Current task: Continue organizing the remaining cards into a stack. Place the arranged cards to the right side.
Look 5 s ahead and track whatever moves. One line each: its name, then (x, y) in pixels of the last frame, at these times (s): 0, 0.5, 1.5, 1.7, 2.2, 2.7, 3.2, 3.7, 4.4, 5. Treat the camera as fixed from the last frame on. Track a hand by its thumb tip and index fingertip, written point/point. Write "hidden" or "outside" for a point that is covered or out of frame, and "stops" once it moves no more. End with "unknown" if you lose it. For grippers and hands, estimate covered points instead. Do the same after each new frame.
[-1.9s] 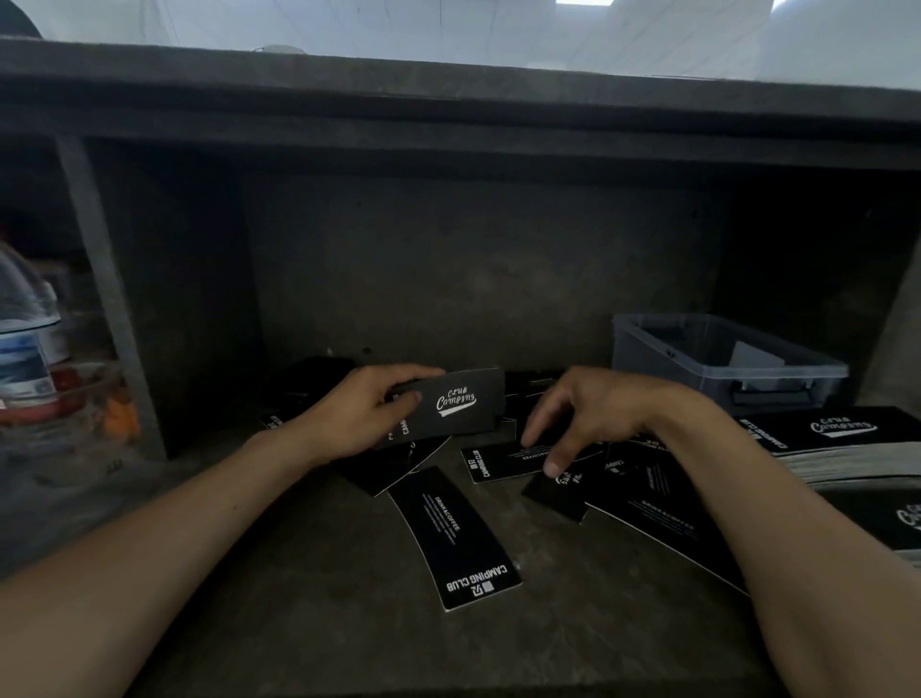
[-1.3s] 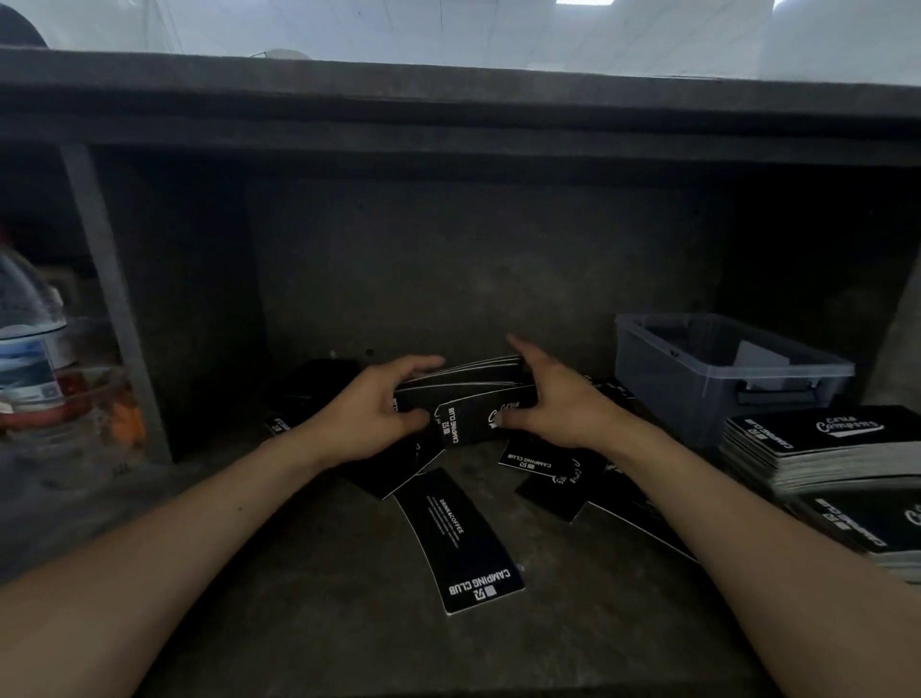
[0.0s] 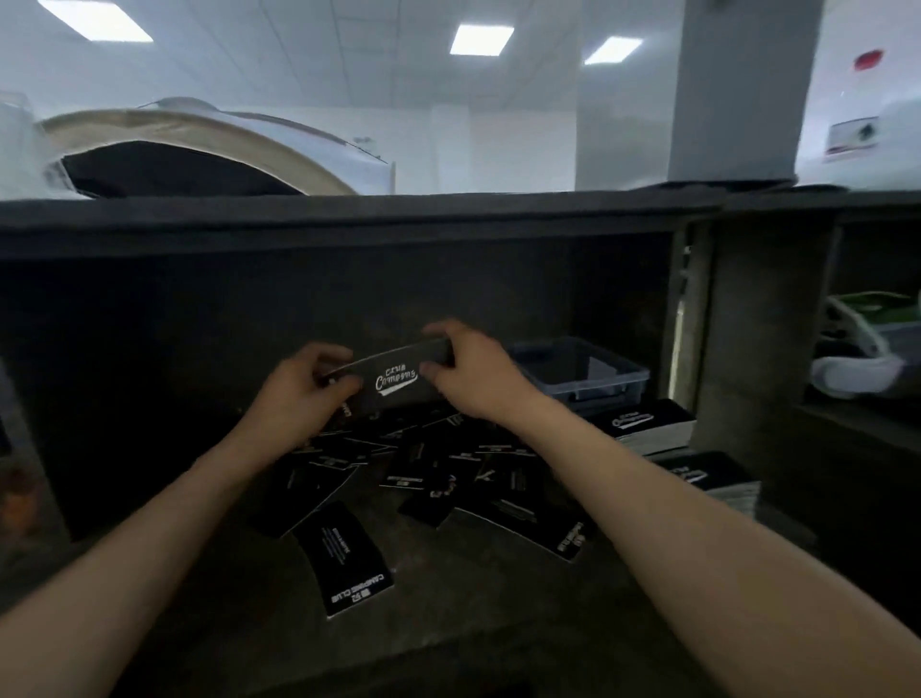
stack of black cards: (393, 379) (665, 445) (641, 465) stops
loose pile of black cards: (432, 472) (432, 472) (360, 457) (361, 445) (364, 458) (354, 461) (347, 468) (335, 474) (313, 482) (313, 482)
left hand: (354, 380)/(352, 360) (624, 443)/(605, 431) (365, 491)/(325, 435) (368, 465)/(346, 427) (315, 438)/(328, 434) (237, 457)/(254, 439) (306, 478)/(315, 447) (330, 454)/(327, 433) (304, 462)/(312, 455) (306, 470)/(306, 443)
right hand: (421, 365)/(423, 332) (703, 419)/(720, 397) (379, 473)/(416, 430) (366, 462)/(398, 427) (415, 429)/(429, 415) (402, 439)/(413, 421) (366, 465)/(372, 440) (390, 416)/(401, 413) (400, 523)/(400, 491) (403, 510)/(397, 476)

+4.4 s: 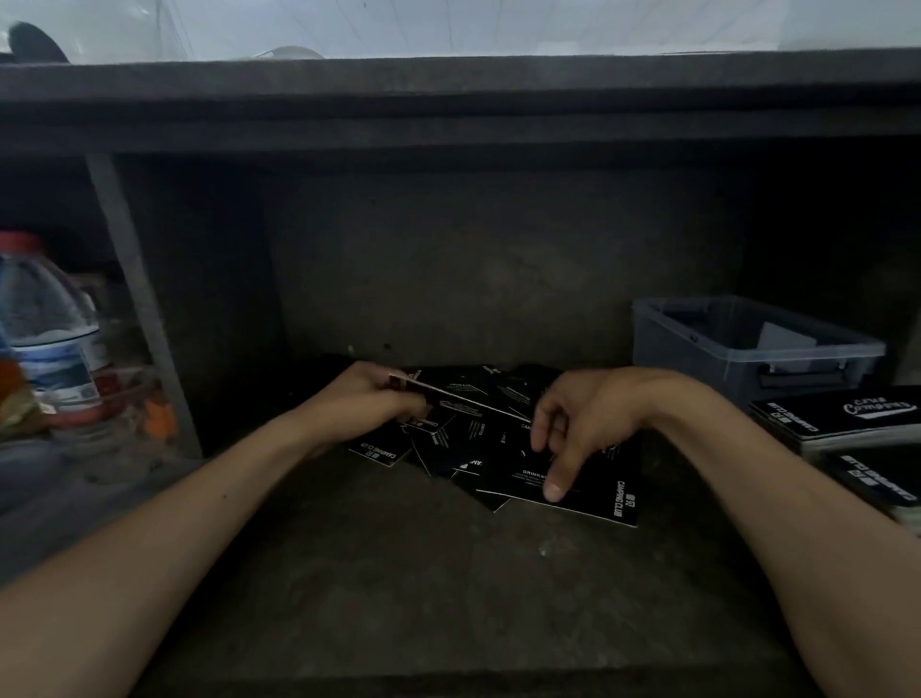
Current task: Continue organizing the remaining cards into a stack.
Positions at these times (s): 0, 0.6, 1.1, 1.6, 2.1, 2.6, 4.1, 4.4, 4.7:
stack of black cards: (458, 397) (442, 402) (461, 397) (439, 387) (441, 391) (456, 394) stops
black printed card: (561, 489) (552, 464) (486, 409) hidden hidden hidden hidden hidden hidden
black printed card: hidden hidden hidden hidden (535, 438) (520, 448) (543, 423) (535, 350) (461, 402)
left hand: (426, 409)/(435, 402) (429, 419)/(430, 388) (427, 401)/(452, 376) (404, 394)/(427, 359) (410, 394)/(437, 365) (424, 395)/(445, 363) (412, 399)/(446, 370) (408, 394)/(445, 372) (427, 406)/(445, 374)
right hand: (547, 498)/(536, 458) (545, 482)/(532, 439) (521, 364)/(530, 361) (523, 407)/(538, 394) (559, 421)/(506, 417) (561, 462)/(531, 425) (571, 399)/(559, 385) (557, 323)/(562, 325) (487, 402)/(503, 389)

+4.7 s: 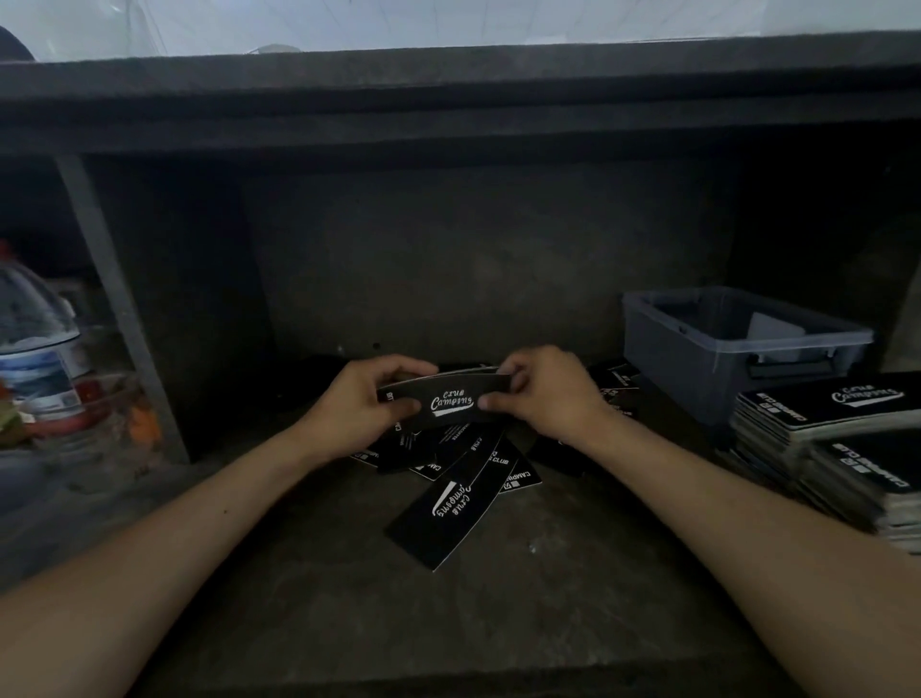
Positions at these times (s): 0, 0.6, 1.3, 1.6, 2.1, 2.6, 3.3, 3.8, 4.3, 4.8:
black printed card: (450, 502) (529, 455) (577, 418) (490, 397) hidden hidden hidden hidden hidden hidden
left hand: (418, 404)/(434, 372) (398, 398)/(426, 371) (402, 399)/(432, 368) (435, 400)/(449, 371) (416, 400)/(440, 380) (437, 408)/(441, 371) (435, 394)/(446, 385) (403, 393)/(431, 363) (406, 395)/(443, 364) (403, 403)/(432, 366)
right hand: (478, 400)/(494, 386) (511, 421)/(542, 391) (569, 412)/(563, 384) (493, 393)/(496, 351) (564, 426)/(607, 387) (495, 393)/(498, 356) (516, 451)/(503, 412) (543, 452)/(529, 411) (523, 367)/(537, 355) (516, 450)/(524, 399)

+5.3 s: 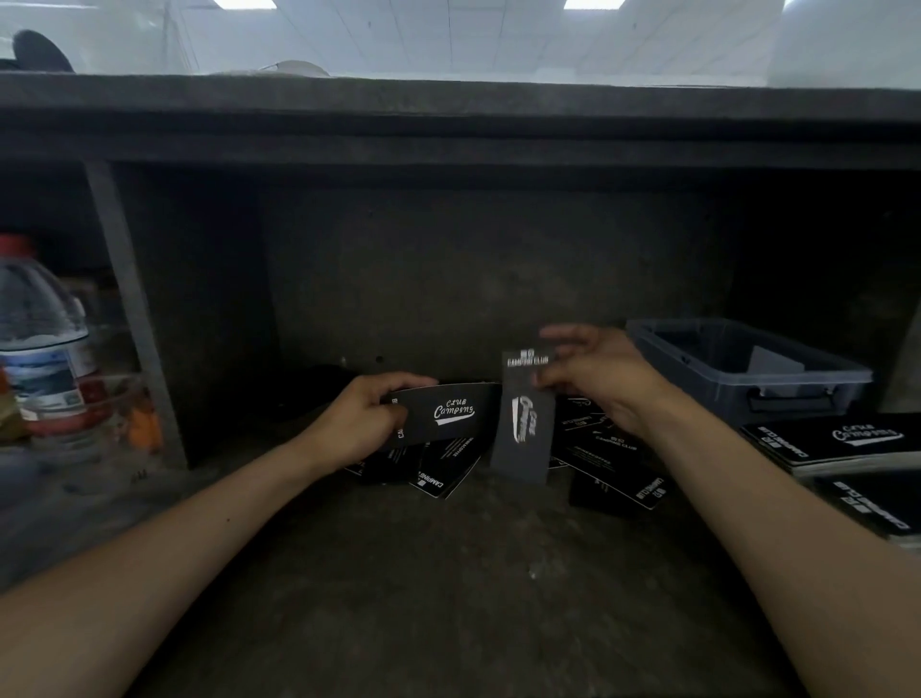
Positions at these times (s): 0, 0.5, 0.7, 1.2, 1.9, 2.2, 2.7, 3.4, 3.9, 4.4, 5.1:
stack of black cards: (448, 410) (447, 411) (439, 414) (430, 422) (445, 417) (446, 416) (453, 410) (421, 390) (429, 390) (452, 408) (461, 401)
loose pile of black cards: (497, 453) (497, 453) (497, 453) (497, 453) (497, 453) (497, 453) (497, 453) (481, 444) (512, 466) stops
black printed card: (524, 414) (496, 404) (485, 406) (502, 418) hidden hidden hidden hidden hidden hidden hidden
black printed card: (612, 463) (612, 463) (612, 463) (612, 463) (615, 473) (556, 369) (464, 410) hidden hidden hidden hidden
left hand: (393, 417)/(436, 388) (425, 432)/(439, 392) (451, 440)/(444, 392) (429, 418)/(446, 398) (429, 424)/(439, 390) (415, 418)/(440, 390) (413, 416)/(437, 388) (383, 397)/(409, 368) (391, 400)/(420, 371) (410, 413)/(437, 375) (443, 429)/(448, 390)
right hand: (531, 382)/(536, 338) (508, 417)/(504, 374) (484, 419)/(503, 378) (524, 384)/(536, 355) (556, 468)/(576, 434) (555, 340)/(562, 291) (516, 419)/(531, 399) (482, 440)/(490, 422) (524, 459)/(535, 418) (556, 407)/(558, 401) (512, 387)/(524, 396)

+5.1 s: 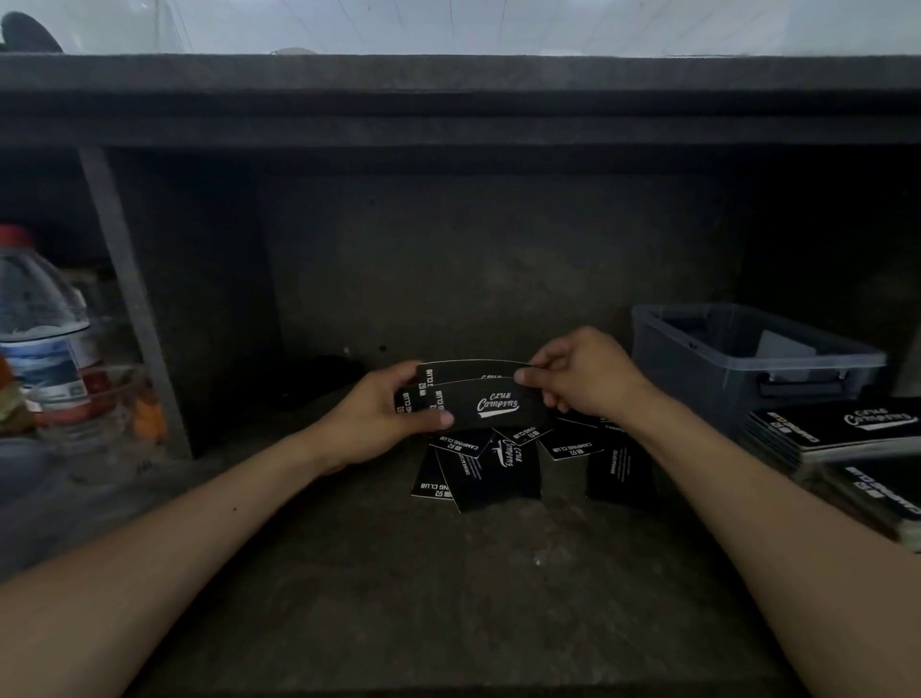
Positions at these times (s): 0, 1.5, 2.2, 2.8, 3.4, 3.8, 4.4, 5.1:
stack of black cards: (463, 389) (440, 392) (444, 393) (448, 399) (444, 393) (437, 392) (444, 393) (454, 401)
black printed card: hidden hidden hidden (528, 444) (527, 448) (557, 403) (446, 395) hidden
left hand: (446, 417)/(451, 378) (409, 400)/(428, 363) (426, 395)/(434, 365) (423, 411)/(443, 368) (401, 401)/(438, 365) (389, 394)/(425, 360) (405, 411)/(420, 358) (451, 408)/(445, 371)
right hand: (516, 375)/(528, 384) (526, 407)/(513, 391) (500, 388)/(498, 380) (536, 341)/(544, 320) (494, 438)/(512, 402) (552, 383)/(555, 369) (523, 392)/(528, 362) (473, 382)/(470, 381)

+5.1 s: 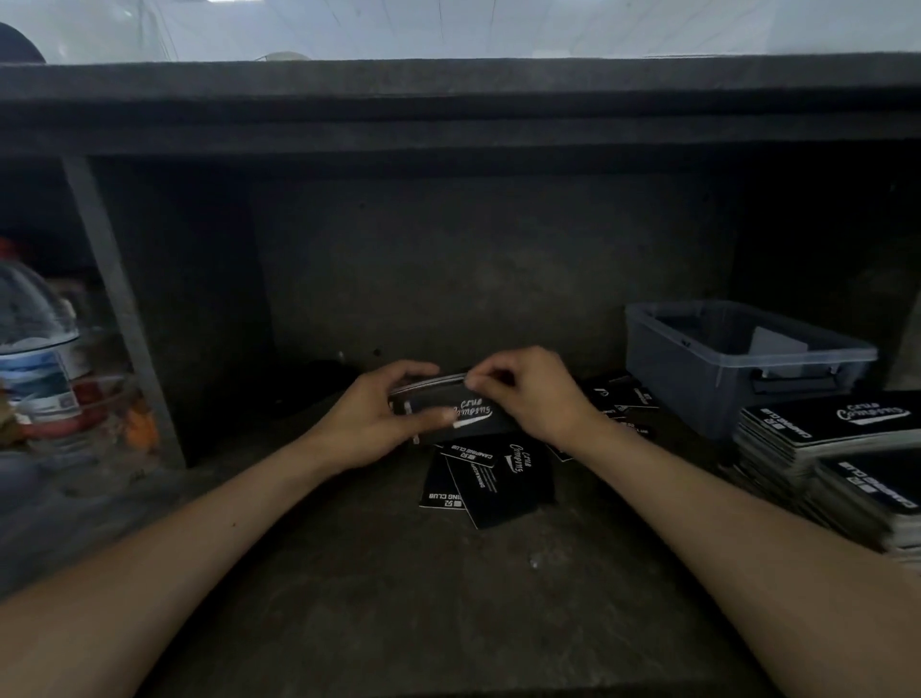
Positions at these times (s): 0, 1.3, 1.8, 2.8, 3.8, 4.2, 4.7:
left hand: (447, 412)/(439, 374) (399, 411)/(428, 368) (446, 406)/(442, 377) (403, 409)/(420, 371) (407, 407)/(428, 373) (416, 402)/(427, 379) (399, 401)/(429, 375)
right hand: (468, 385)/(465, 383) (544, 471)/(495, 433) (512, 384)/(506, 385) (553, 387)/(559, 396) (550, 446)/(530, 429) (522, 349)/(516, 352) (559, 448)/(559, 404)

